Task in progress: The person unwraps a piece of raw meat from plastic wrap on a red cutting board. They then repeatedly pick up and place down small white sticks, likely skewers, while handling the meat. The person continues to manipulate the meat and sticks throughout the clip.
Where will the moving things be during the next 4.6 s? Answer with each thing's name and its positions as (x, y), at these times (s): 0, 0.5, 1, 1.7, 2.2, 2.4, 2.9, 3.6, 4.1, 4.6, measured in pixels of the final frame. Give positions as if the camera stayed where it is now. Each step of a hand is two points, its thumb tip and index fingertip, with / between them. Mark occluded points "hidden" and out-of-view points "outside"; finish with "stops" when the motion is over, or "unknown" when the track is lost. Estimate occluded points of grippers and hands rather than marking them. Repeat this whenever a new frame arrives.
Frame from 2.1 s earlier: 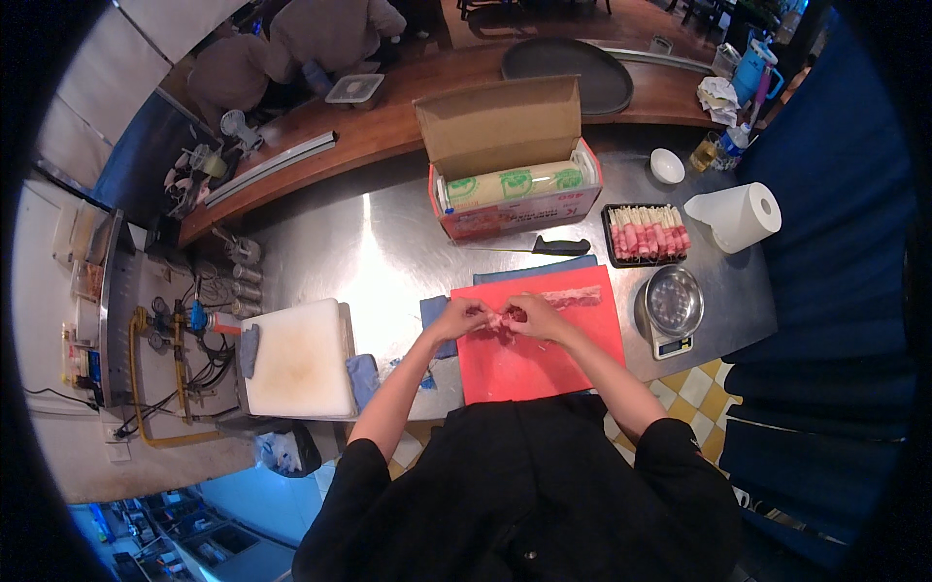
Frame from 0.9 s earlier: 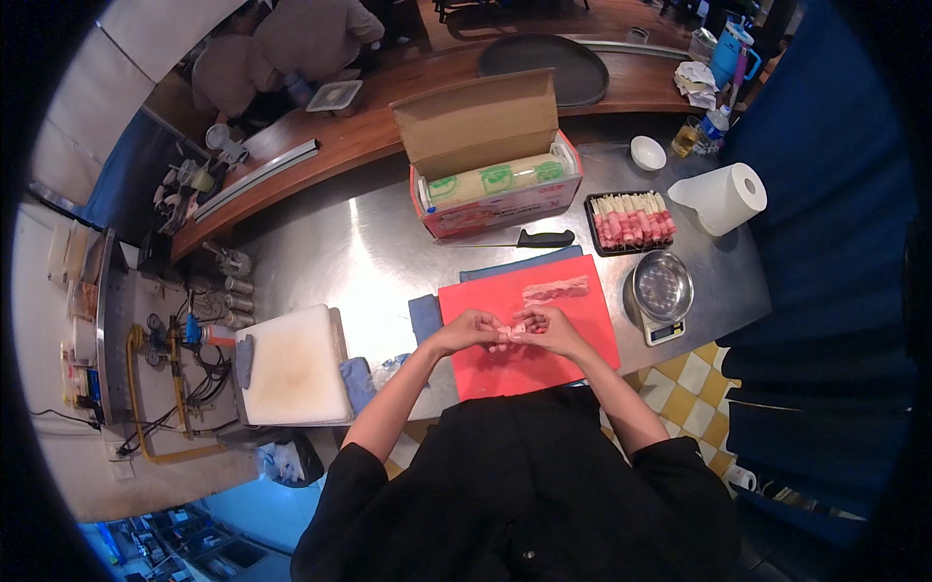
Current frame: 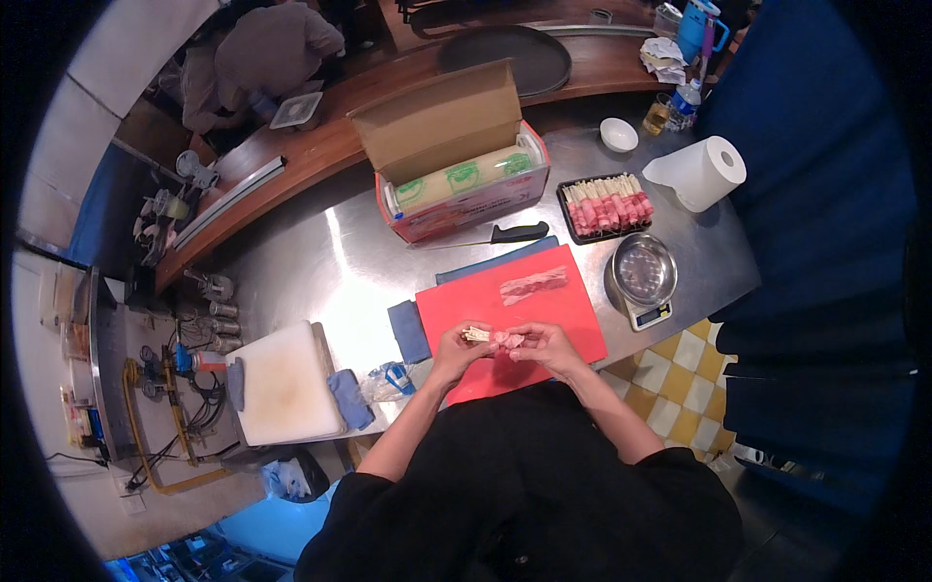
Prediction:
meat-wrapped enoki mushroom roll: (492, 338) (492, 340) (504, 363) (522, 333) (595, 256) (628, 211) (604, 206) hidden hidden hidden
left hand: (492, 343)/(490, 328) (489, 342)/(489, 333) (498, 355)/(499, 352) (400, 389)/(399, 382) (397, 392)/(396, 385) (397, 392)/(394, 383) (400, 395)/(397, 386) (402, 390)/(395, 383) stops
right hand: (512, 350)/(507, 333) (514, 348)/(509, 339) (519, 377)/(514, 364) (529, 347)/(522, 335) (595, 266)/(593, 254) (620, 220)/(623, 211) (592, 215)/(602, 207) (575, 271)/(580, 263) (558, 285)/(564, 266) (558, 285)/(559, 276)

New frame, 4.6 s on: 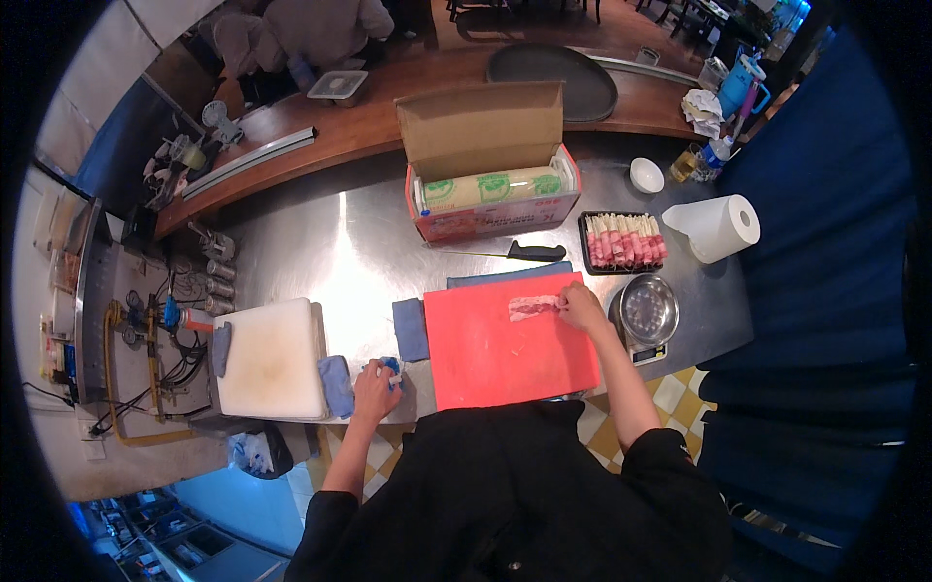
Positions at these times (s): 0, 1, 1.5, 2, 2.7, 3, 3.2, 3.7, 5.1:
thin strip of raw meat: (536, 307) (514, 300) (485, 287) (485, 360) (482, 351) stops
bunch of white enoki mushrooms: hidden hidden hidden (370, 383) (370, 383) (377, 380) (377, 380) (405, 370) (468, 377)
clear and blue plastic bag: (387, 370) (372, 378) (372, 378) (372, 378) (368, 382) (368, 380) (369, 381) (377, 378) (387, 377)
left hand: (396, 388)/(391, 376) (514, 315)/(515, 309) (478, 300)/(478, 291) (479, 408)/(481, 391) (394, 403)/(383, 390) (385, 394)/(369, 373) (385, 394)/(371, 372) (385, 394)/(373, 375) (386, 362)/(383, 360)
right hand: (562, 309)/(564, 300) (518, 289)/(521, 284) (493, 291)/(494, 284) (497, 415)/(494, 405) (413, 380)/(407, 370) (403, 377)/(400, 370) (402, 378)/(399, 372) (430, 364)/(426, 354) (497, 377)/(494, 366)

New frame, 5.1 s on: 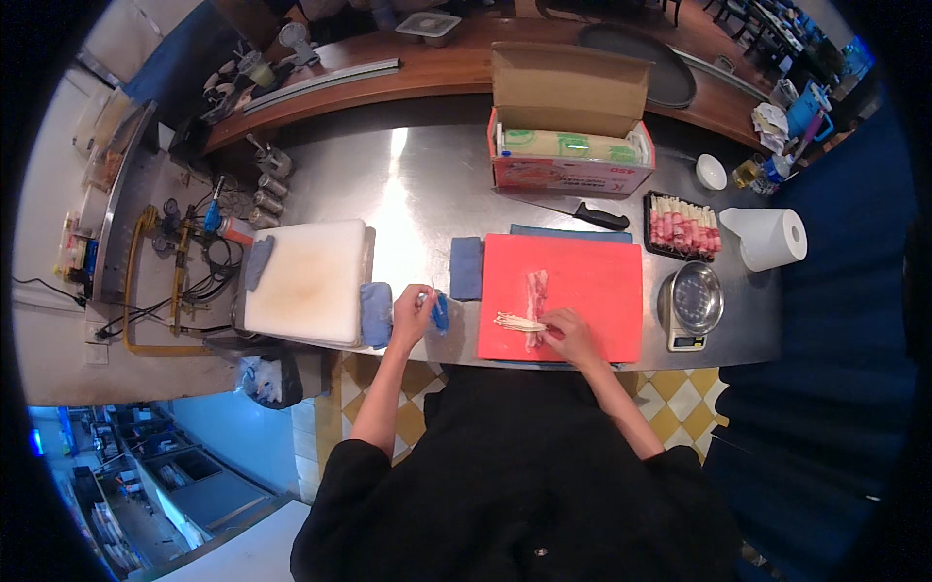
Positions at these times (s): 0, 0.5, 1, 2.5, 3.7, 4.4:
left hand: (435, 296)/(433, 295) (526, 325)/(527, 320) (529, 336)/(532, 328) (534, 328)/(529, 321) (525, 329)/(520, 324) (526, 319)/(525, 311)

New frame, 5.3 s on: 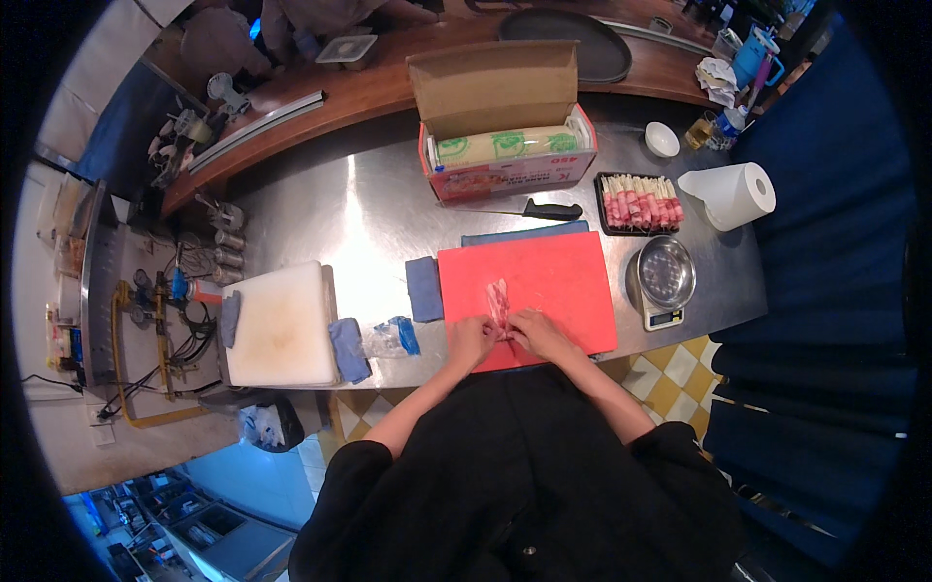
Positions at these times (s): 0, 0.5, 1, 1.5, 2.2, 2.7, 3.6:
bunch of white enoki mushrooms: (495, 333) (497, 333) (499, 331) (496, 330) (496, 326) (495, 317) (495, 308)
left hand: (499, 332)/(495, 331) (493, 326)/(487, 324) (499, 341)/(496, 333) (492, 331)/(487, 329) (492, 323)/(486, 322) (499, 327)/(495, 318) (495, 317)/(495, 306)
right hand: (511, 335)/(511, 327) (506, 345)/(505, 334) (508, 338)/(503, 326) (507, 338)/(503, 329) (508, 328)/(505, 319) (505, 321)/(502, 311) (503, 307)/(500, 298)

